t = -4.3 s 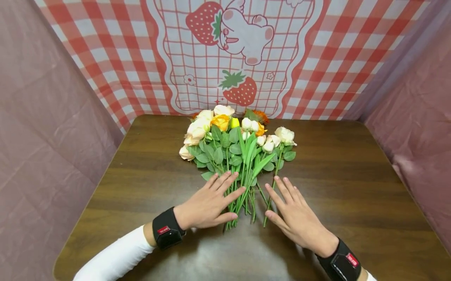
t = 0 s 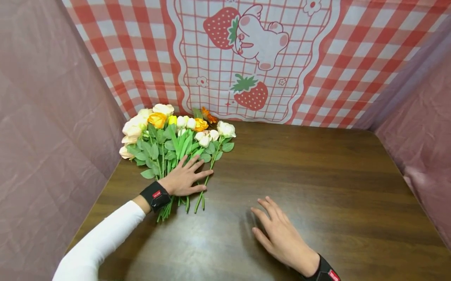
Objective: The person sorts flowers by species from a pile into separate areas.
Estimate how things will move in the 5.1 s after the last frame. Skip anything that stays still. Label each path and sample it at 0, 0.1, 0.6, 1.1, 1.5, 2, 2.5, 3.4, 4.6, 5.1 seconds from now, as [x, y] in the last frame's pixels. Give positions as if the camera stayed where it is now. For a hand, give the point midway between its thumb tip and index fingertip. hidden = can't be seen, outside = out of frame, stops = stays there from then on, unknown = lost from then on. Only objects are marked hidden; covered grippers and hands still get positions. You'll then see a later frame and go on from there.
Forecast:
white rose: [214, 160] [213, 160] [216, 160] [216, 160] [216, 160] [216, 160] [226, 158] [261, 165] [370, 164] [371, 175]
right hand: [256, 218] [256, 219] [254, 221] [253, 224] [253, 228] [252, 227] [252, 224] [252, 210] [372, 196] [382, 203]

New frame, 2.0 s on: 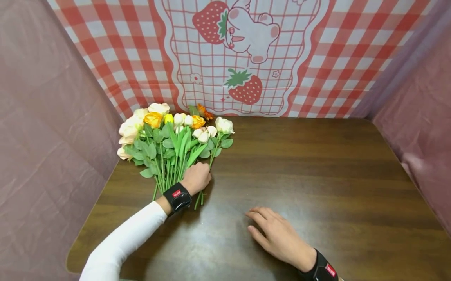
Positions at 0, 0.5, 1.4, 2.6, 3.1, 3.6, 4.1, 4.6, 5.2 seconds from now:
white rose: [213, 156] [222, 153] [256, 159] [365, 152] [367, 163] [369, 164] stops
white tulip: hidden hidden hidden hidden hidden [184, 167] [184, 167] [185, 168] [190, 160]
left hand: [211, 174] [223, 175] [256, 195] [235, 195] [223, 194] [195, 177] [183, 180] [184, 180] [192, 169]
right hand: [250, 220] [249, 217] [249, 204] [369, 184] [380, 191] unknown

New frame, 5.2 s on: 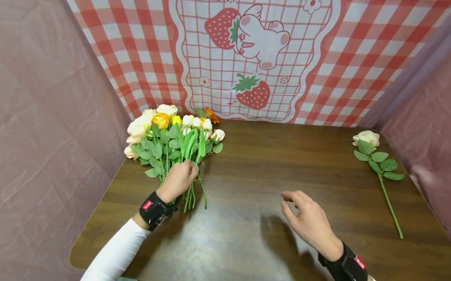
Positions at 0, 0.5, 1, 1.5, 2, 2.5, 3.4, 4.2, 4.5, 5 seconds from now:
white tulip: [197, 162] [221, 159] [242, 165] [260, 169] [310, 161] [342, 164] [335, 168] [330, 168] stops
left hand: [199, 170] [224, 175] [245, 184] [257, 193] [249, 198] [246, 200] [245, 202] [222, 188] [193, 172] [172, 170]
right hand: [285, 199] [245, 209] [242, 208] [258, 211] [307, 197] [341, 193] [342, 192] [338, 191] [336, 184] [298, 199]

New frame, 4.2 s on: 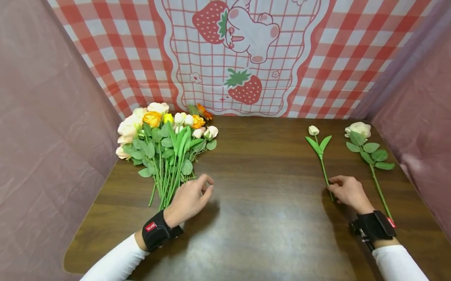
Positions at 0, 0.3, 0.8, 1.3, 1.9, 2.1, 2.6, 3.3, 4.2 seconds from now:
orange rose: [159, 153] [159, 153] [159, 153] [157, 148] [172, 139] [204, 146] [230, 157] [251, 156] [354, 144]
left hand: [217, 185] [187, 170] [165, 169] [161, 159] [185, 155] [211, 166] [237, 177] [249, 183] [234, 189]
right hand: [331, 183] [329, 177] [292, 193] [282, 202] [254, 211] [242, 209] [236, 207] [254, 206] [353, 182]

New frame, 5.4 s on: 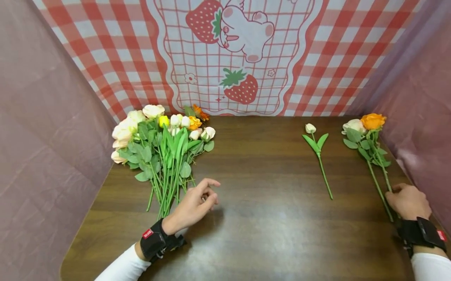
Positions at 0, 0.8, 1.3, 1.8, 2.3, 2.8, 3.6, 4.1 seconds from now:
white tulip: [173, 158] [173, 158] [171, 158] [161, 159] [159, 152] [196, 148] [231, 165] [261, 159]
left hand: [223, 191] [170, 174] [169, 176] [167, 169] [167, 162] [203, 167] [240, 182] [237, 191]
right hand: [396, 192] [378, 174] [338, 176] [300, 184] [274, 189] [240, 199] [237, 205] [265, 198]

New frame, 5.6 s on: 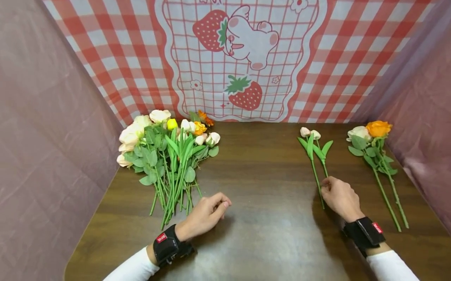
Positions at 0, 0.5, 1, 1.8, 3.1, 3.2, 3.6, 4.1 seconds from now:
white tulip: [183, 160] [183, 160] [179, 162] [186, 152] [263, 159] [271, 154] [308, 154] [321, 163]
left hand: [234, 203] [189, 182] [179, 184] [192, 174] [247, 207] [244, 207] [236, 206] [228, 204]
right hand: [326, 186] [287, 195] [265, 207] [252, 217] [264, 209] [270, 204] [307, 192] [328, 195]

